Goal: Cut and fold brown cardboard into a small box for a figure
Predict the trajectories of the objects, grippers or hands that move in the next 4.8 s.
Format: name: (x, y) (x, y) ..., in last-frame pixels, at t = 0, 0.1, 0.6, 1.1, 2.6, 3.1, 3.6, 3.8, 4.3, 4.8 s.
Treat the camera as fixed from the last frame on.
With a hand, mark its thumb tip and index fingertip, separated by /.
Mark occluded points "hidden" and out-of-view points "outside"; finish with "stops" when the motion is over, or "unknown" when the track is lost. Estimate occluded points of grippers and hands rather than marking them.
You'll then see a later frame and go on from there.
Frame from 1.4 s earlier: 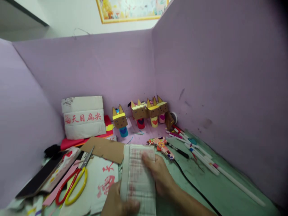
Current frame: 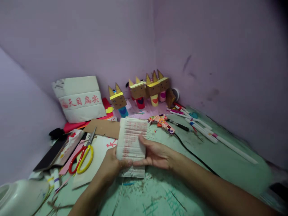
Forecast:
red and yellow scissors: (86, 151) (86, 151) (86, 151) (86, 151) (86, 151) (77, 145) (85, 144) (86, 143) (80, 144) (100, 160)
cardboard piece with red printed text: (135, 146) (135, 146) (136, 142) (142, 136) (146, 132) (149, 124) hidden hidden hidden (152, 127)
plain white cardboard piece with brown back: (122, 139) (122, 139) (124, 134) (130, 131) (136, 126) (136, 119) (125, 171) (124, 173) (121, 181) (141, 120)
left hand: (134, 162)/(133, 150) (133, 164)/(134, 152) (128, 162)/(129, 153) (128, 157)/(126, 147) (82, 162)/(85, 152) (78, 146)/(70, 145) (87, 145)/(86, 142) (89, 143)/(85, 141) (86, 139)/(83, 140) (106, 153)/(110, 146)
right hand: (138, 136)/(129, 142) (137, 138)/(130, 142) (133, 141)/(130, 145) (142, 132)/(139, 130) (144, 130)/(144, 128) (144, 127)/(143, 124) (133, 157)/(124, 147) (134, 157)/(125, 149) (130, 177)/(117, 173) (151, 122)/(148, 121)

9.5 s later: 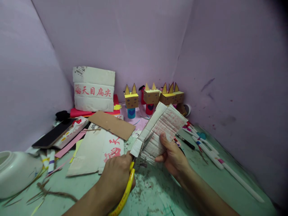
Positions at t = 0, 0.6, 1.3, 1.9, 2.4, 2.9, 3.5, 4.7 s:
red and yellow scissors: (132, 167) (134, 166) (132, 159) (129, 158) (129, 157) (127, 155) (127, 155) (137, 165)
cardboard piece with red printed text: (164, 133) (165, 132) (161, 133) (155, 133) (159, 132) (191, 122) (157, 177) (157, 177)
plain white cardboard piece with brown back: (151, 124) (151, 124) (148, 124) (143, 123) (144, 123) (149, 131) (152, 127) (167, 135)
left hand: (126, 173)/(132, 165) (134, 163)/(133, 165) (132, 162)/(132, 163) (134, 159)/(133, 159) (134, 159)/(131, 160) (131, 157)/(129, 158) (132, 158)/(129, 158) (131, 175)/(136, 172)
right hand: (159, 132)/(153, 131) (158, 132)/(153, 132) (157, 132)/(155, 130) (160, 131)/(163, 133) (162, 131)/(162, 129) (189, 124)/(189, 125) (164, 137)/(162, 128) (157, 145)/(159, 129)

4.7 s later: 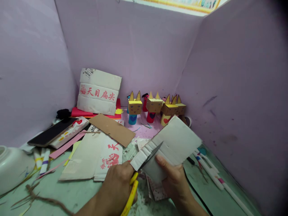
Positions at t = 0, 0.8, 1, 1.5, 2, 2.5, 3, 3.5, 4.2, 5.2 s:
red and yellow scissors: (136, 175) (141, 174) (140, 175) (141, 175) (134, 172) (139, 176) (148, 172) (125, 167) (120, 155) hidden
plain white cardboard piece with brown back: (170, 147) (167, 151) (167, 149) (167, 151) (165, 156) (167, 157) (174, 153) (166, 152) (153, 149) (183, 139)
left hand: (129, 186)/(134, 183) (144, 177)/(147, 163) (148, 175)/(146, 168) (142, 170)/(143, 174) (140, 167)/(139, 166) (141, 167)/(140, 169) (142, 160)/(142, 163) (129, 165)/(131, 161) (138, 158)/(131, 150) unknown
right hand: (159, 156)/(161, 140) (151, 163)/(149, 148) (151, 164)/(150, 150) (151, 165)/(150, 149) (162, 153)/(158, 147) (164, 155)/(159, 146) (167, 155)/(166, 150) unknown

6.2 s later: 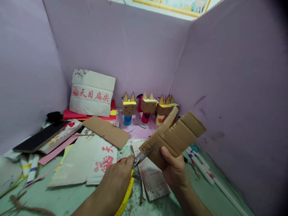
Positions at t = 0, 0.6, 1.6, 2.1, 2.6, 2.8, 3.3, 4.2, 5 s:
red and yellow scissors: (133, 169) (133, 171) (131, 174) (132, 176) (130, 176) (131, 175) (120, 165) (114, 156) (94, 140)
cardboard piece with red printed text: (153, 177) (153, 177) (153, 177) (153, 177) (153, 177) (153, 177) (153, 177) hidden (151, 164)
plain white cardboard piece with brown back: (174, 139) (172, 140) (166, 142) (162, 143) (158, 144) (159, 144) (161, 146) (150, 179) (101, 165)
narrow brown cardboard strip: hidden hidden hidden hidden hidden hidden (126, 127) (96, 128) (96, 128)
left hand: (122, 186)/(135, 166) (127, 177)/(132, 171) (125, 181)/(130, 176) (128, 180)/(135, 177) (134, 171)/(134, 177) (136, 174)/(138, 175) (128, 156)/(126, 157) (128, 150)/(125, 154) (105, 140)/(101, 135)
right hand: (163, 147)/(165, 134) (159, 150)/(161, 137) (155, 153)/(159, 136) (152, 156)/(154, 140) (150, 157)/(154, 137) (150, 156)/(154, 137) (150, 154)/(153, 141) (141, 160)/(140, 153) (145, 155)/(148, 149)

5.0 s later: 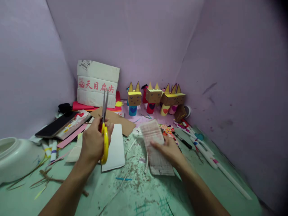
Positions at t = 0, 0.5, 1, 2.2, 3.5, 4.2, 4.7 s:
red and yellow scissors: (104, 127) (137, 155) (138, 154) (142, 152) (135, 150) (136, 150) (136, 151)
cardboard piece with red printed text: (157, 148) (186, 128) (174, 132) (176, 132) (168, 132) stops
left hand: (113, 126)/(109, 123) (135, 159)/(142, 143) (131, 157)/(139, 141) (142, 151)/(142, 150) (129, 148)/(135, 146) (140, 147)/(138, 147) (140, 151)/(136, 149)
right hand: (151, 141)/(153, 136) (185, 123)/(185, 120) (171, 129)/(169, 124) (169, 133)/(167, 128) (160, 134)/(160, 127) (156, 137)/(152, 130) (156, 137)/(152, 128)

